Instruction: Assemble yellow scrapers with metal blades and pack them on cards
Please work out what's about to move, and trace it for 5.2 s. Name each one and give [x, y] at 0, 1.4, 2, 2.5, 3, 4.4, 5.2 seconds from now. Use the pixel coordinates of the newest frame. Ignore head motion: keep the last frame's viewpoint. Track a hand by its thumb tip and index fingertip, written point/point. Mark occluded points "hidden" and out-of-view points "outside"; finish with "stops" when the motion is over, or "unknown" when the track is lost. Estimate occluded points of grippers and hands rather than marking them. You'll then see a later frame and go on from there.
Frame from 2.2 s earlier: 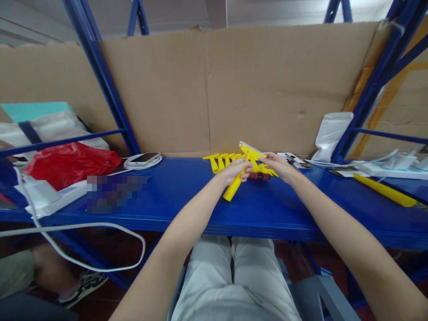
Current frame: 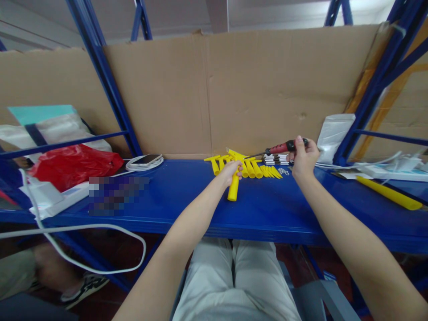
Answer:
right hand: [299, 135]/[295, 140] [290, 137]/[291, 141] [294, 136]/[292, 143] [293, 136]/[288, 144] [290, 138]/[289, 142] [294, 134]/[288, 143] [293, 134]/[292, 146]

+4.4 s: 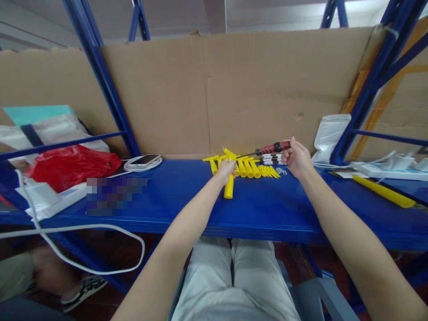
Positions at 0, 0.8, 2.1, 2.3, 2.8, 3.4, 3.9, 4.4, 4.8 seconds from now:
right hand: [290, 134]/[285, 142] [290, 134]/[289, 145] [294, 132]/[293, 144] [292, 133]/[293, 143] [291, 134]/[294, 146] [292, 135]/[298, 146] [287, 138]/[290, 143] [285, 138]/[290, 145] [289, 136]/[296, 147]

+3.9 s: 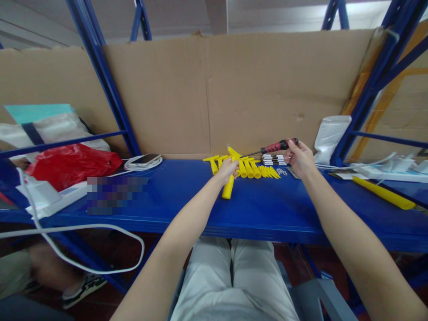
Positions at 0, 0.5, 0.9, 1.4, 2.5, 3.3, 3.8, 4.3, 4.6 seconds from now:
red and black screwdriver: [273, 148] [272, 149] [274, 152] [260, 163] [252, 178] stops
left hand: [239, 164]/[237, 162] [238, 163]/[236, 161] [238, 164]/[236, 162] [237, 164]/[236, 163] [240, 166]/[240, 167] [244, 169]/[242, 155] [244, 173]/[252, 164] stops
right hand: [287, 139]/[290, 144] [286, 139]/[291, 146] [289, 137]/[296, 148] [267, 150]/[274, 157] [274, 173]/[271, 173] [288, 176]/[280, 173] unknown

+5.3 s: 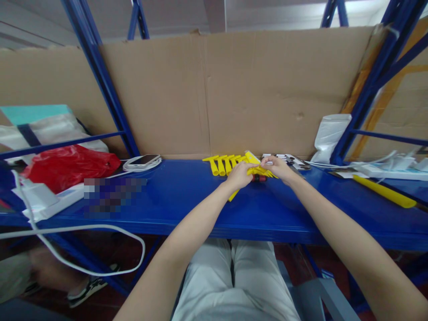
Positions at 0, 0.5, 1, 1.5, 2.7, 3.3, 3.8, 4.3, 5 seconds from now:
left hand: [249, 174]/[258, 165] [249, 174]/[257, 164] [247, 173]/[256, 164] [247, 172]/[254, 162] [244, 174]/[256, 162] [240, 170]/[245, 150] [247, 172]/[240, 154] stops
right hand: [260, 164]/[262, 166] [258, 165]/[260, 165] [257, 166]/[258, 163] [256, 164]/[255, 159] [260, 164]/[259, 158] [285, 163]/[281, 162] [284, 170]/[281, 172] [282, 170]/[280, 172] [282, 173]/[280, 175]

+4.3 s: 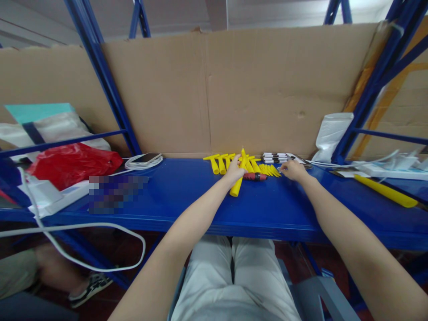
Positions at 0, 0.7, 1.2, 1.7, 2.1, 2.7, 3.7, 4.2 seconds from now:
yellow scraper with metal blade: [239, 174] [240, 174] [247, 178] [248, 178] [248, 179] [248, 177] [242, 174] [240, 173]
left hand: [248, 171]/[243, 154] [248, 173]/[244, 154] [257, 180]/[255, 158] [259, 182]/[258, 160] [259, 182]/[258, 161] [259, 179]/[260, 157] [251, 171]/[244, 153] [247, 170]/[238, 153]
right hand: [282, 169]/[280, 171] [283, 172]/[280, 174] [267, 159]/[270, 158] [259, 161]/[264, 160] [261, 162]/[264, 159] [260, 158]/[265, 156] [257, 170]/[256, 169] [255, 182]/[255, 179]

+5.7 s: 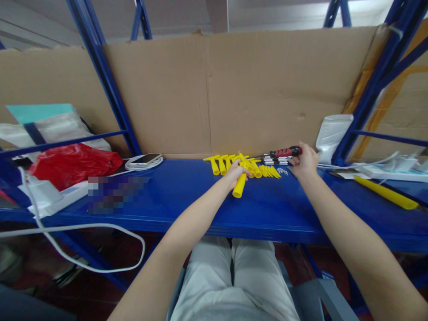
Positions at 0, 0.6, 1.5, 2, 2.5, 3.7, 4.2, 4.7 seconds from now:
red and black screwdriver: [278, 153] [279, 154] [275, 150] [271, 149] stops
right hand: [297, 141]/[301, 147] [297, 142]/[301, 147] [293, 136]/[290, 141] [291, 137]/[293, 146] stops

